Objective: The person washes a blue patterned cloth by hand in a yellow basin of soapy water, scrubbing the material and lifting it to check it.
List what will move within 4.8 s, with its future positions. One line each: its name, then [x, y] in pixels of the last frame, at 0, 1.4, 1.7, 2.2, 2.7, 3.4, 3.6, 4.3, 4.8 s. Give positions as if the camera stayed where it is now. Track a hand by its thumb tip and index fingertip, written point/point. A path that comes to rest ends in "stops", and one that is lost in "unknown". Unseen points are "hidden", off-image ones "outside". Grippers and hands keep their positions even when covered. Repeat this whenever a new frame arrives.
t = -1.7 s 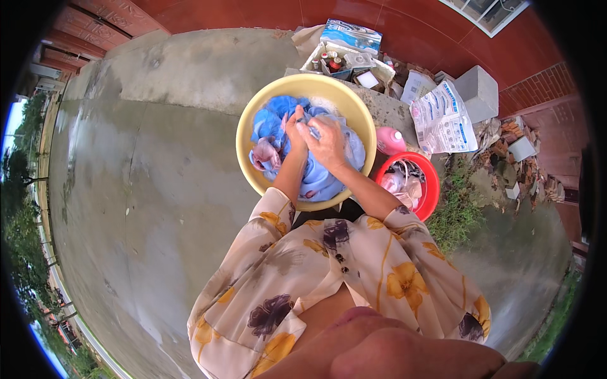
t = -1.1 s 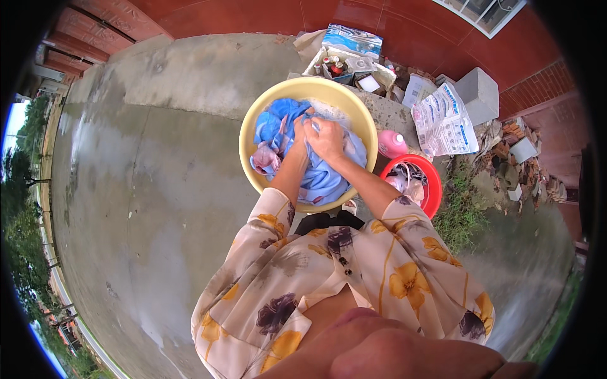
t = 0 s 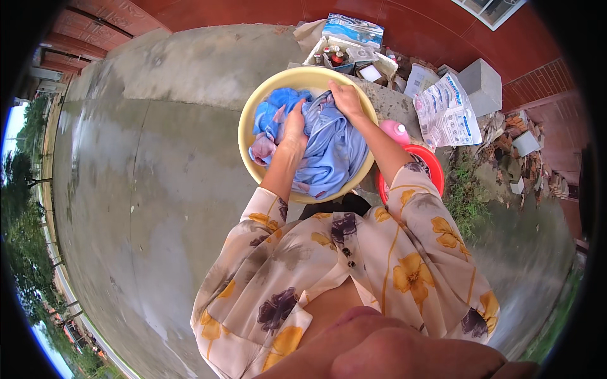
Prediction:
blue patterned cloth: [313, 144] [306, 143] [311, 132] [300, 147] [304, 145] [302, 140] [302, 139] [294, 140] [301, 137]
left hand: [296, 101]/[308, 103] [295, 108]/[287, 102] [265, 127]/[263, 120] [246, 171]/[256, 164] [293, 125]/[300, 120] [232, 120]/[247, 112] [287, 128]/[279, 122] [286, 114]/[295, 108] [289, 154]/[267, 133]
right hand: [330, 84]/[332, 92] [340, 95]/[331, 96] [368, 84]/[362, 83] [316, 115]/[325, 84] [287, 112]/[293, 117] [326, 94]/[331, 76] [328, 135]/[333, 116] [288, 107]/[299, 113] [339, 138]/[339, 109]

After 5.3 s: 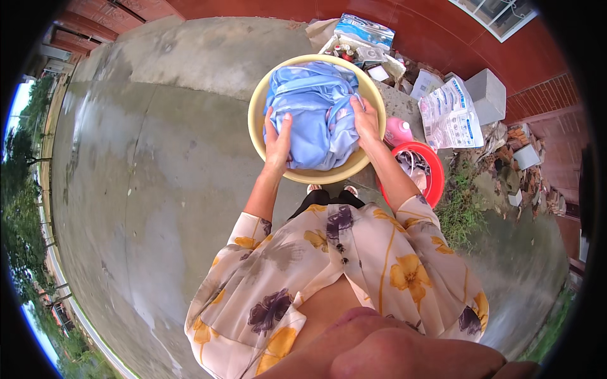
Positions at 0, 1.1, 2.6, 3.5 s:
blue patterned cloth: [314, 114] [325, 125] [330, 133] [319, 128]
left hand: [283, 113]/[271, 109] [310, 118]/[283, 108] [312, 114]/[308, 106] [294, 108]/[269, 92]
right hand: [348, 100]/[345, 102] [308, 87]/[319, 80] [325, 107]/[334, 98] [334, 98]/[345, 104]

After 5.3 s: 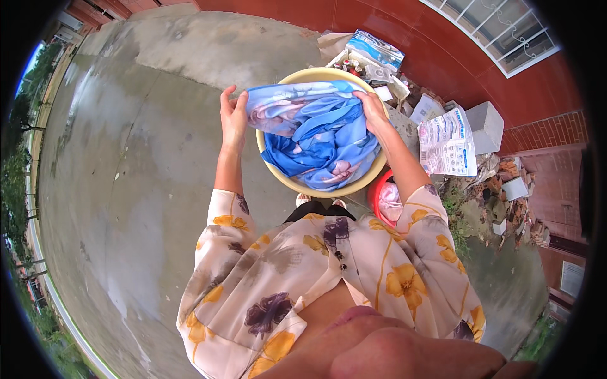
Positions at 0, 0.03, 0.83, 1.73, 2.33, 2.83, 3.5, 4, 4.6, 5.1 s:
blue patterned cloth: [318, 133] [319, 132] [326, 141] [327, 144] [339, 151] [333, 139] [333, 141] [334, 142] [341, 151] [335, 148]
left hand: [252, 95]/[246, 87] [261, 98]/[250, 86] [297, 79]/[301, 83] [320, 106]/[323, 109] [302, 120]/[294, 116] [293, 100]/[293, 105] [300, 101]/[308, 108] [325, 130]/[306, 113] [311, 125]/[305, 121] [312, 119]/[304, 112]
right hand: [350, 92]/[344, 93] [353, 91]/[346, 93] [321, 101]/[321, 99] [340, 87]/[347, 95] [309, 117]/[317, 115] [313, 95]/[312, 96] [303, 101]/[307, 107] [337, 122]/[323, 101] [321, 118]/[321, 102] [329, 135]/[335, 126]

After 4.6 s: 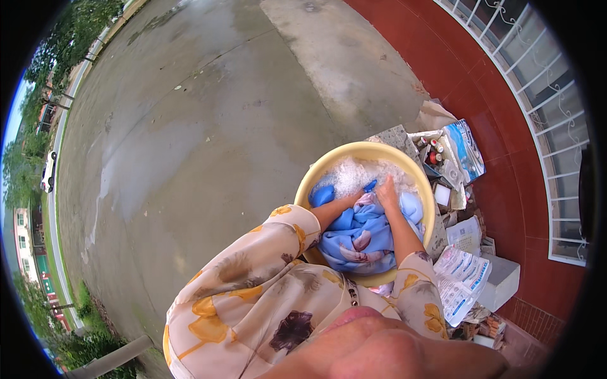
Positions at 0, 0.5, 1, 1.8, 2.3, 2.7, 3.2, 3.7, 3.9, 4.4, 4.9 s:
left hand: [359, 184]/[356, 176] [360, 192]/[357, 178] [362, 205]/[366, 187] [374, 151]/[374, 161] [346, 226]/[357, 196] [359, 200]/[360, 182] [371, 154]/[371, 152] [362, 213]/[368, 192] [362, 202]/[372, 187] [371, 154]/[369, 160] [359, 203]/[363, 174]
right hand: [372, 185]/[382, 170] [360, 223]/[372, 218] [371, 203]/[382, 182] [388, 202]/[384, 206] [368, 196]/[389, 177] [383, 185]/[387, 186] [380, 198]/[387, 195] [373, 215]/[388, 193] [377, 205]/[386, 191] [402, 184]/[404, 186] [385, 238]/[398, 223]

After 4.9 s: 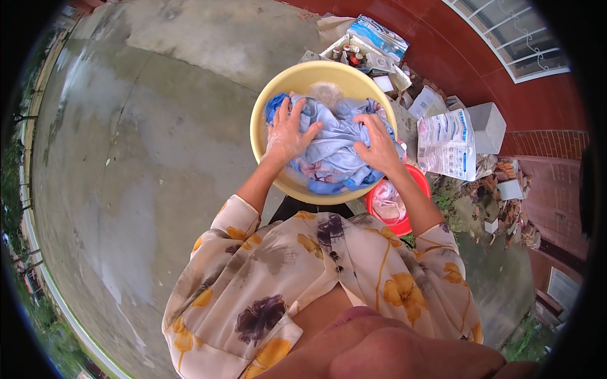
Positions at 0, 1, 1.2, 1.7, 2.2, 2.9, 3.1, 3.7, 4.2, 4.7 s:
blue patterned cloth: [334, 145] [329, 140] [324, 127] [329, 138] [332, 146] [329, 136] [326, 136] [327, 140] [322, 136] [328, 139]
left hand: [312, 125]/[299, 100] [305, 84]/[305, 91] [282, 72]/[286, 83] [321, 135]/[312, 114] [311, 118]/[309, 115] [312, 92]/[322, 93] [315, 97]/[319, 92] [318, 107]/[322, 103] [279, 78]/[298, 81] [298, 102]/[308, 101]
right hand: [355, 139]/[357, 119] [337, 87]/[338, 89] [350, 80]/[344, 82] [332, 126]/[331, 101] [319, 107]/[321, 101] [325, 96]/[329, 96] [312, 99]/[317, 99] [309, 106]/[316, 105] [340, 91]/[345, 86] [298, 104]/[304, 113]

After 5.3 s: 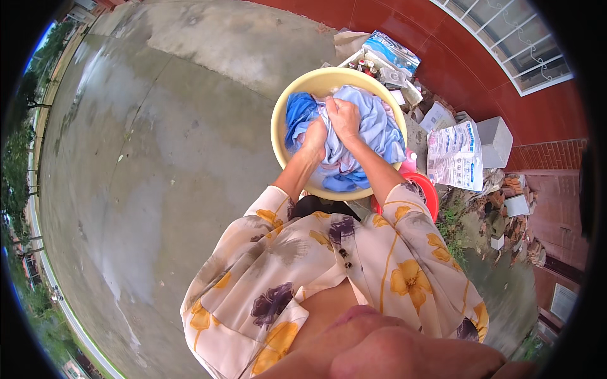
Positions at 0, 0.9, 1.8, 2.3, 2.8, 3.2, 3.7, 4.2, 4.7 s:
blue patterned cloth: [343, 138] [347, 136] [343, 137] [341, 137] [335, 138] [349, 128] [323, 141] [336, 143] [342, 142]
left hand: [325, 111]/[331, 117] [325, 126]/[325, 121] [322, 112]/[334, 108] [318, 115]/[327, 115] [277, 132]/[274, 129] [328, 91]/[325, 85] [260, 102]/[264, 93] [308, 102]/[310, 98] [318, 104]/[329, 101]
right hand: [321, 107]/[326, 118] [399, 80]/[399, 79] [320, 111]/[327, 120] [315, 117]/[318, 124] [348, 93]/[347, 85] [380, 55]/[375, 52] [335, 120]/[328, 90] [317, 139]/[308, 123] [308, 130]/[310, 117]

